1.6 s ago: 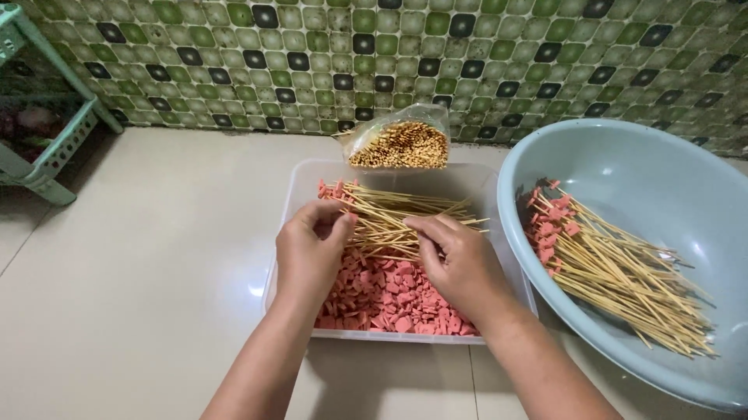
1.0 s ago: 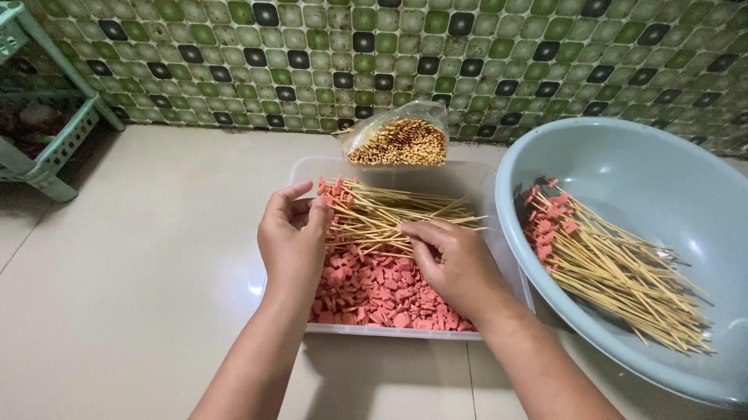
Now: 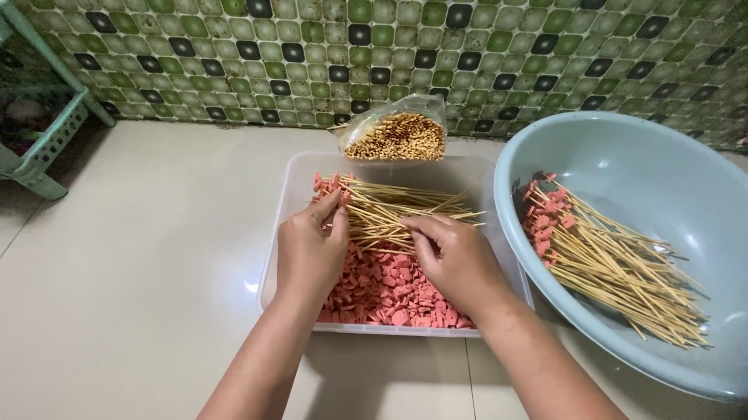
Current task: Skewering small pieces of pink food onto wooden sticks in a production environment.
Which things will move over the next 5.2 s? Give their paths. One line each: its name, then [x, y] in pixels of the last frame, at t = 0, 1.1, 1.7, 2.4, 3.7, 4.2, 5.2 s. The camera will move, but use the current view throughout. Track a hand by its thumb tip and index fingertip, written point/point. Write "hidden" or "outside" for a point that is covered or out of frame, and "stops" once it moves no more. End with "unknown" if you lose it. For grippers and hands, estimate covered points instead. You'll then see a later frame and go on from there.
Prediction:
left hand: [340, 214]/[337, 192] [343, 181]/[336, 161] [362, 148]/[356, 152] [373, 152]/[367, 160] [403, 278]/[418, 276] [413, 293]/[427, 294] [415, 325]/[429, 306]
right hand: [422, 238]/[403, 231] [415, 231]/[404, 205] [420, 233]/[411, 227] [418, 234]/[408, 227] [442, 212]/[440, 211] [438, 215]/[434, 213] [434, 218]/[429, 215]

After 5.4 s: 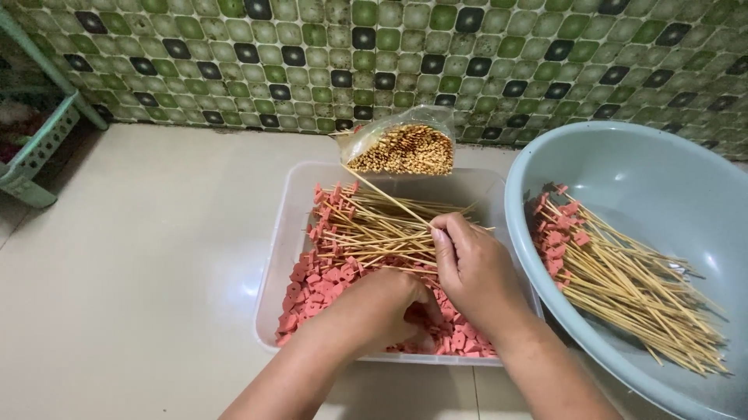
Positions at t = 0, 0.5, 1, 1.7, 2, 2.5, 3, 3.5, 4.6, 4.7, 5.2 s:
left hand: [419, 345]/[437, 334] [421, 327]/[428, 315] [419, 319]/[428, 312] [419, 307]/[427, 297] [427, 312]/[427, 299] [444, 310]/[428, 299] [419, 326]/[429, 310] [393, 290]/[398, 258] [416, 330]/[417, 320] [414, 343]/[417, 320] [419, 332]/[416, 325]

